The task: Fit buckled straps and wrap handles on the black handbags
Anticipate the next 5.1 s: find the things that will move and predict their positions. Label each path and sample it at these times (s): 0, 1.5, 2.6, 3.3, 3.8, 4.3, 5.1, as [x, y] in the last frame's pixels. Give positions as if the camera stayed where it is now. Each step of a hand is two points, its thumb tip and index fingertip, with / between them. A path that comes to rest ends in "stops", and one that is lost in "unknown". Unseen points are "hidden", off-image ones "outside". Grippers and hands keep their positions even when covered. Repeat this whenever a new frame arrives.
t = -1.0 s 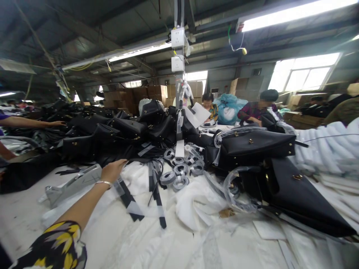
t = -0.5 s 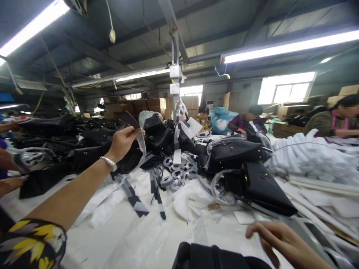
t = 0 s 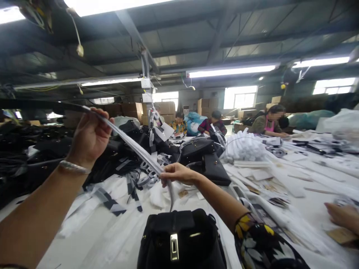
black handbag with gold clasp: [181, 243] [181, 243] [181, 243] [181, 243] [148, 261] [147, 266] outside
black strap with clear plastic sleeve: [126, 138] [178, 212] [178, 222] [162, 249] [168, 254] [177, 262] [171, 268]
left hand: [96, 113]/[95, 110] [151, 216]/[154, 213] [211, 209]/[199, 216] [213, 222]/[197, 229] [211, 233]/[202, 237] [218, 240]/[209, 244] [219, 256]/[214, 235]
right hand: [161, 175]/[161, 180] [224, 213]/[220, 211] [215, 202]/[210, 197] [209, 232]/[209, 222] [206, 245]/[210, 224] [209, 250]/[213, 226] [213, 253]/[213, 239]

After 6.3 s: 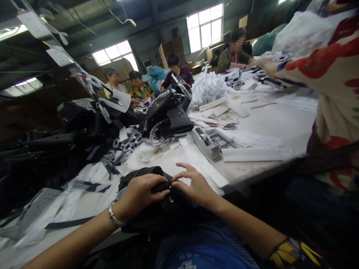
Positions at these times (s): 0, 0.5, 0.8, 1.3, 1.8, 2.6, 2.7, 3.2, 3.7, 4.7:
black handbag with gold clasp: [153, 205] [152, 204] [153, 203] [155, 201] [156, 199] [158, 203] [158, 203] [160, 204] stops
black strap with clear plastic sleeve: [98, 218] [100, 211] [103, 210] [113, 200] [164, 189] [168, 190] [168, 191] [169, 191] [170, 194] [169, 200]
left hand: [166, 190]/[166, 183] [165, 194]/[166, 186] [166, 192]/[166, 186] [163, 192]/[163, 185] [163, 193]/[164, 185] [169, 190]/[164, 196] [170, 191]/[163, 197] [170, 192]/[161, 195] [171, 196]/[164, 199] [172, 205]/[175, 199]
right hand: [176, 184]/[174, 181] [169, 188]/[170, 189] [174, 189]/[174, 190] [195, 186]/[194, 190] [200, 186]/[195, 183] [172, 192]/[171, 192] [172, 193]/[170, 191] [174, 194]/[171, 193] [174, 195]/[173, 195] [173, 202]/[174, 199]

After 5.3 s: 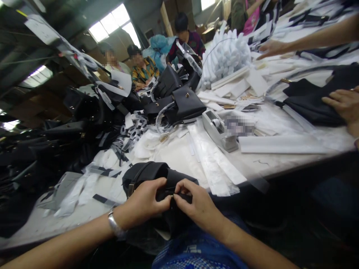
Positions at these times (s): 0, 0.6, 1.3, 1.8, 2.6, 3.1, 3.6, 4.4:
black handbag with gold clasp: [158, 202] [147, 181] [96, 225] stops
black strap with clear plastic sleeve: [170, 194] [127, 163] [71, 174] outside hidden [150, 161] [168, 182] [149, 183]
left hand: [171, 197]/[167, 195] [120, 196]/[118, 176] [71, 190]/[65, 171] outside unknown
right hand: [177, 197]/[176, 195] [161, 150]/[161, 149] [73, 178]/[89, 172] unknown

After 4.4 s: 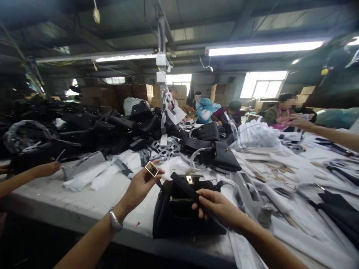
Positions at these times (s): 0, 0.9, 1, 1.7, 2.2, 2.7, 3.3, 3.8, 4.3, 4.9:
black strap with clear plastic sleeve: [210, 207] [196, 212] [202, 214] [201, 215] [198, 212] [186, 191] [226, 187] [224, 199] [221, 202] [221, 196]
gold metal buckle: [151, 169] [166, 175] [175, 179] [170, 176] [180, 179] [201, 205] [200, 199] [199, 195] [198, 200] [198, 194]
left hand: [161, 176]/[160, 162] [160, 176]/[169, 170] [169, 180]/[175, 172] [168, 175]/[171, 172] [180, 179]/[181, 180] [201, 198]/[204, 192] [198, 190]/[203, 184] [198, 193]/[202, 190] [201, 198]/[203, 198] [204, 195]/[207, 193]
right hand: [196, 197]/[194, 202] [176, 185]/[174, 184] [174, 180]/[171, 171] [180, 182]/[179, 170] [158, 148]/[160, 142] [165, 108]/[162, 114] [204, 184]/[204, 177] [226, 192]/[221, 189] [232, 194]/[230, 193] [208, 190]/[204, 188]

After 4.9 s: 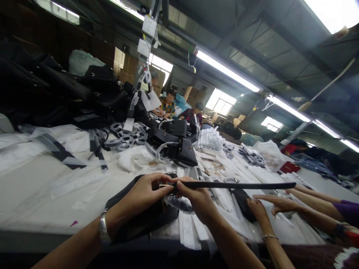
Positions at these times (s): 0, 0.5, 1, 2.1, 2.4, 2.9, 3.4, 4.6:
black strap with clear plastic sleeve: [188, 188] [187, 187] [183, 190] [178, 188] [180, 189] [179, 184] [178, 181] [168, 194]
left hand: [172, 187]/[175, 185] [172, 187]/[170, 187] [172, 189]/[171, 188] [169, 188]/[167, 184] [169, 189]/[167, 184] [164, 191]/[165, 187] [163, 193]/[163, 182] [162, 190]/[162, 177]
right hand: [179, 183]/[173, 180] [187, 178]/[181, 179] [202, 178]/[199, 179] [183, 180]/[168, 182] [177, 183]/[167, 182] [163, 191]/[156, 187] [199, 161]/[194, 157] [163, 174]/[164, 178]

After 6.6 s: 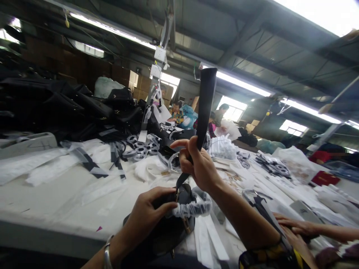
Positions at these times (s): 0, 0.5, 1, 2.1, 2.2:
black strap with clear plastic sleeve: [185, 179] [183, 171] [182, 165] [172, 187] [172, 187]
gold metal buckle: [177, 195] [168, 189] [168, 189] hidden hidden
left hand: [176, 202]/[177, 193] [148, 207]/[149, 197] [153, 213]/[155, 199] [156, 210]/[150, 197] [157, 212]/[151, 197]
right hand: [193, 137]/[171, 149] [209, 140]/[201, 148] [240, 142]/[231, 146] [172, 199]/[178, 208] [170, 200]/[180, 207]

